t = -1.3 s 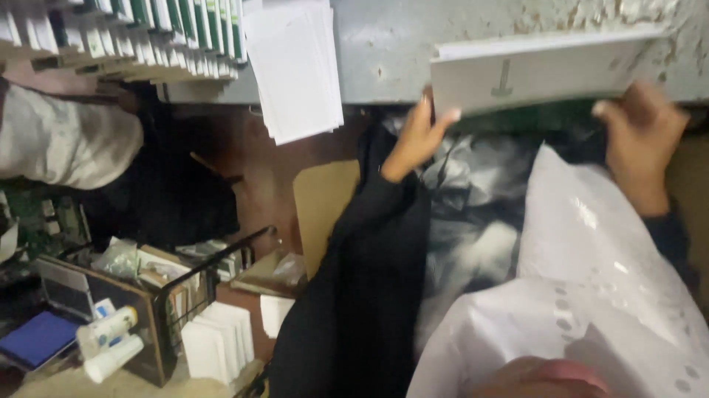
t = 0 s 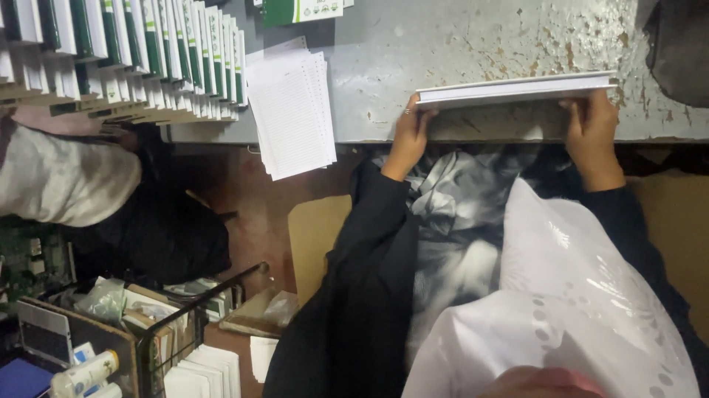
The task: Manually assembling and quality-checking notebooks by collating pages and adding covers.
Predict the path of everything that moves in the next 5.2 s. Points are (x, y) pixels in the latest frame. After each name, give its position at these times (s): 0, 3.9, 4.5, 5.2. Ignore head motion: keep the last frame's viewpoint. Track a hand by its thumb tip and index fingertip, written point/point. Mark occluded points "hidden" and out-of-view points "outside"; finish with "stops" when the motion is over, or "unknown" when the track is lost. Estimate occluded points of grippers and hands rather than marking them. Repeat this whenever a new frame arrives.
green and white front cover: hidden hidden outside (500, 80)
left hand: (428, 107)/(430, 91) (302, 5)/outside outside (485, 127)/(506, 112)
right hand: (576, 101)/(572, 91) (543, 70)/(524, 67) (538, 93)/(513, 87) (520, 80)/(477, 65)

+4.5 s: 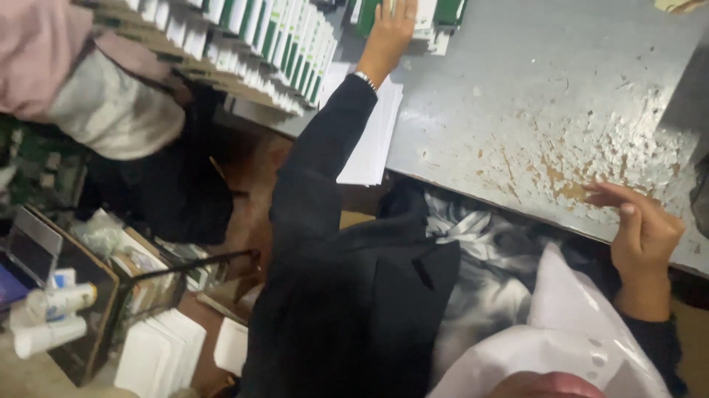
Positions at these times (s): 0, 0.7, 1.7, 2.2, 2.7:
green and white front cover: (408, 13) (588, 174) (479, 122) (472, 120) (472, 120)
block of punched pages with printed title page: hidden (540, 134) (616, 174) (536, 184) (501, 178)
white punched back cover: hidden hidden hidden (603, 183) (646, 170)
left hand: (389, 29)/outside (551, 208)/(577, 202) (436, 160)/(411, 140) (509, 179)/(513, 163) (472, 173)/(486, 164)
right hand: (628, 200)/(599, 185) (606, 180)/(562, 151) (648, 192)/(682, 165) (579, 200)/(593, 164) (680, 181)/(683, 152)

